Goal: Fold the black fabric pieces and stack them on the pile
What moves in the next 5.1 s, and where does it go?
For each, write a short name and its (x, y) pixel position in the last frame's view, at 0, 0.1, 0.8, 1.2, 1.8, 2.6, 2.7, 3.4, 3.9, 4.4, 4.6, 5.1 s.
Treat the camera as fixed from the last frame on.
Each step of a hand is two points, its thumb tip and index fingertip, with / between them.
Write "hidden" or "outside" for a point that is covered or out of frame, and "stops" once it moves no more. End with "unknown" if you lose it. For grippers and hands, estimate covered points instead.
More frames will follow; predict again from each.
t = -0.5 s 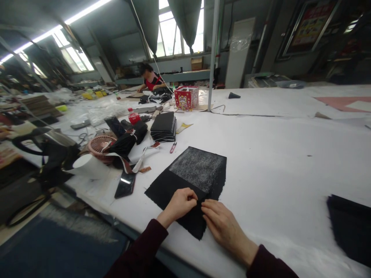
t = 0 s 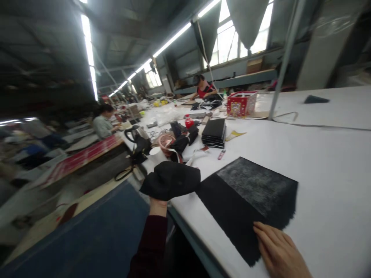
black fabric piece: (171, 179) (144, 188) outside outside outside outside outside outside outside outside outside outside
left hand: (166, 170)/(171, 170) (147, 173)/(146, 170) outside outside outside outside/(359, 270) outside/(355, 269) (339, 276)/(349, 266) (337, 275)/(344, 260) (335, 271)/(353, 263) (335, 273)/(352, 270) outside/(351, 271)
right hand: (260, 243)/(252, 230) (259, 244)/(250, 230) outside unknown

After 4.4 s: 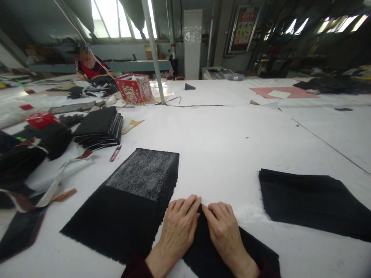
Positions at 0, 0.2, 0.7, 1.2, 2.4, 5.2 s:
black fabric piece: (220, 248) (220, 248) (221, 256) (224, 265) (235, 273) (322, 206)
left hand: (195, 214)/(201, 200) (195, 215)/(202, 204) (197, 220)/(203, 204) (199, 224)/(213, 208) (224, 239)/(240, 228) (288, 183)/(286, 172)
right hand: (209, 214)/(201, 207) (210, 214)/(201, 206) (215, 214)/(207, 211) (232, 226)/(221, 221) (272, 254)/(256, 246) (326, 179)/(329, 170)

